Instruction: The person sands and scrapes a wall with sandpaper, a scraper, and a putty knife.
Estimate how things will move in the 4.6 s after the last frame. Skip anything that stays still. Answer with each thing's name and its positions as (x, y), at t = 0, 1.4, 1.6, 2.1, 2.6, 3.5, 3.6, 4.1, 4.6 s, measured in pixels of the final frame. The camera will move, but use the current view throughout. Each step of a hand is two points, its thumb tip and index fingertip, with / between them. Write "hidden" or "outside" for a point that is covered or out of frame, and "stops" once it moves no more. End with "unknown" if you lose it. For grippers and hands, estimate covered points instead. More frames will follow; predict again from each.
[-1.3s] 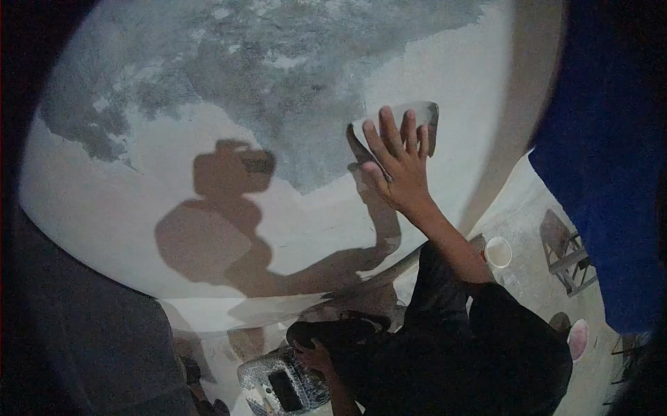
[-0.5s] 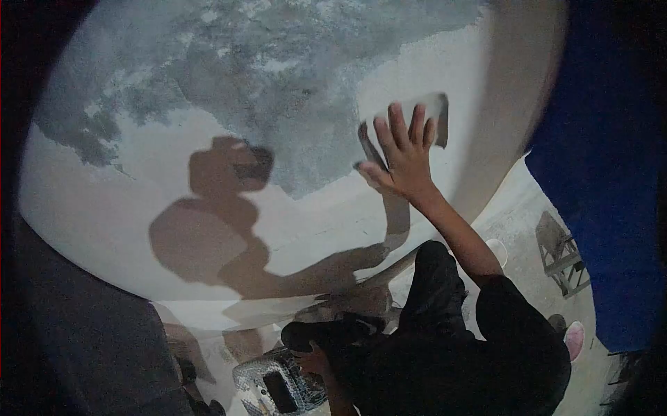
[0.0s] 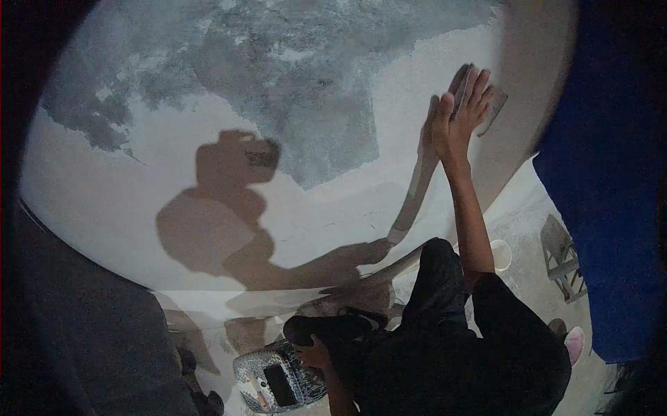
sandpaper sheet: (482, 104) (378, 159) (370, 240) (354, 305) (246, 387) (254, 384) stops
putty knife with wooden handle: (261, 395) (261, 395) (261, 395) (261, 395) (256, 405) (253, 414) (251, 413) outside (380, 319)
left hand: (312, 335)/(291, 346) (311, 337)/(291, 346) (314, 335)/(293, 345) (371, 322)/(329, 302) (262, 384)/(229, 386) (258, 394)/(255, 396) (261, 395)/(257, 397) outside (370, 334)/(362, 330)
right hand: (440, 99)/(472, 72) (353, 199)/(351, 156) (363, 269)/(354, 244) (362, 291)/(352, 298) (417, 289)/(416, 284) (412, 296)/(415, 288) (412, 297)/(415, 290) (413, 295)/(416, 290) (395, 323)/(394, 318)

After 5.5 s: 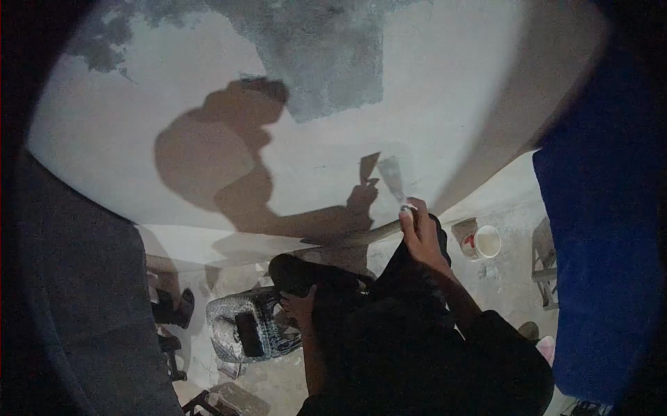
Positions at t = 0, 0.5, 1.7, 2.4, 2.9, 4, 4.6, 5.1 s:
putty knife with wooden handle: (400, 196) (377, 146) (372, 175) (409, 194) (414, 183) (514, 96) (454, 113) (403, 159)
left hand: (309, 287)/(280, 294) (296, 293)/(271, 305) (297, 291)/(273, 303) (331, 297)/(311, 288) (346, 307)/(331, 297) (334, 304)/(320, 297) (370, 307)/(361, 299) (372, 286)/(366, 281)
right hand: (405, 213)/(409, 200) (386, 170)/(383, 150) (376, 190)/(379, 170) (402, 198)/(407, 178) (406, 184)/(411, 165) (523, 134)/(528, 84) (446, 127)/(452, 103) (389, 176)/(395, 159)

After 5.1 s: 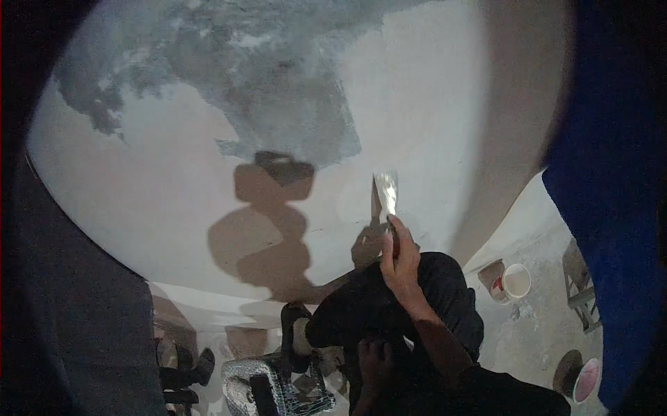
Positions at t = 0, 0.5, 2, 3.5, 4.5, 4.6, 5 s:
putty knife with wooden handle: (391, 213) (383, 203) (400, 175) (482, 164) (490, 115) (473, 115) (378, 171)
right hand: (387, 233)/(392, 214) (381, 222)/(386, 202) (399, 207)/(406, 186) (518, 157)/(509, 155) (529, 125)/(514, 111) (517, 125)/(503, 111) (382, 217)/(400, 193)

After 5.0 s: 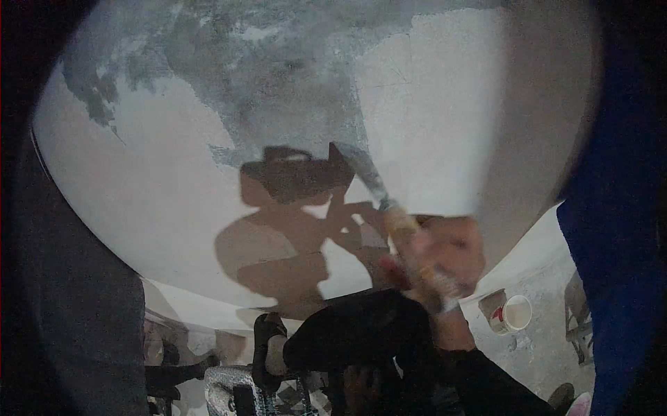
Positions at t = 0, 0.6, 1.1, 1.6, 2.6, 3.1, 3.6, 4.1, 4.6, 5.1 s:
putty knife with wooden handle: (384, 203) (389, 182) (390, 175) (381, 178) (393, 159) (383, 167) (387, 172) (389, 168) (393, 132) (381, 237)
left hand: (377, 377)/(372, 372) (377, 374)/(368, 368) (378, 377)/(369, 371) (370, 373)/(362, 369) (422, 365)/(416, 364) (426, 362)/(420, 362) (423, 361)/(418, 364) (425, 357)/(420, 362) (426, 354)/(421, 361) (422, 362)/(418, 357)
right hand: (382, 260)/(408, 233) (374, 222)/(395, 208) (375, 211)/(394, 198) (360, 209)/(385, 202) (396, 221)/(400, 169) (385, 212)/(391, 168) (386, 213)/(395, 171) (388, 205)/(397, 163) (390, 190)/(401, 145) (384, 266)/(390, 231)

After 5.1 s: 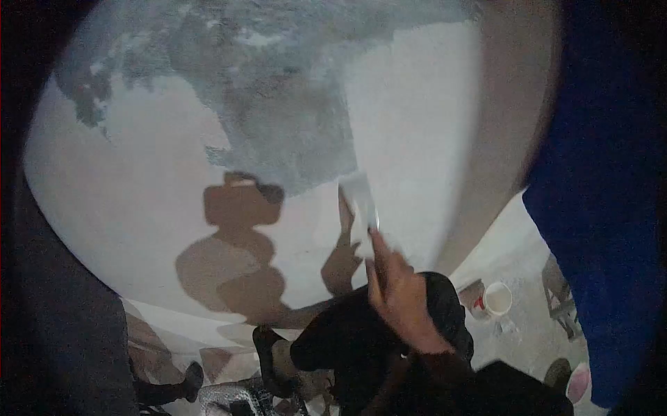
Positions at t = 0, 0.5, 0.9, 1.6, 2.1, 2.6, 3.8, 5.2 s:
putty knife with wooden handle: (371, 227) (366, 239) (370, 249) (370, 207) (319, 179) (296, 187) (320, 178) (322, 185)
left hand: (417, 353)/(412, 348) (411, 352)/(408, 354) (415, 347)/(413, 356) (418, 353)/(416, 347) (415, 352)/(415, 351) (417, 347)/(413, 348) (416, 362)/(416, 351) (413, 366)/(414, 358)
right hand: (376, 254)/(379, 219) (367, 267)/(372, 238) (382, 279)/(380, 249) (422, 167)/(412, 128) (409, 120)/(339, 141) (361, 149)/(292, 146) (409, 161)/(335, 134) (432, 189)/(345, 156)

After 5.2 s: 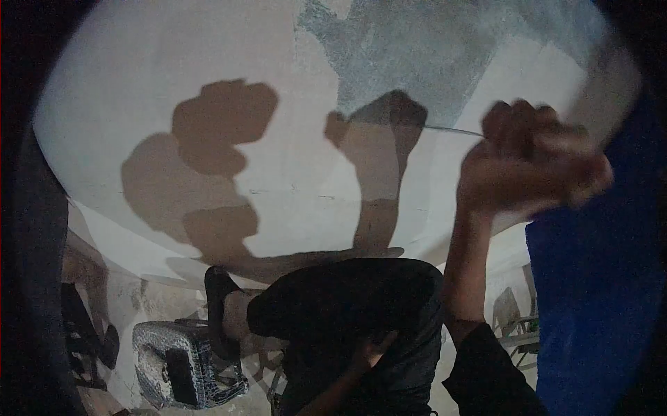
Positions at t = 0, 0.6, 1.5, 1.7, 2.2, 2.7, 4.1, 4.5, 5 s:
putty knife with wooden handle: (477, 134) (475, 138) (404, 129) (400, 136) (323, 129) (342, 117) (372, 11) (397, 17) (394, 28)
left hand: (367, 350)/(373, 344) (395, 345)/(386, 336) (391, 348)/(393, 331) (392, 345)/(396, 330) (396, 335)/(389, 341) (395, 338)/(396, 326) (388, 330)/(383, 323) (394, 341)/(385, 327) (390, 331)/(373, 324)
right hand: (589, 200)/(555, 130) (591, 223)/(565, 138) (573, 242)/(494, 138) (531, 211)/(444, 106) (511, 262)/(445, 164) (562, 46)/(477, 11) unknown

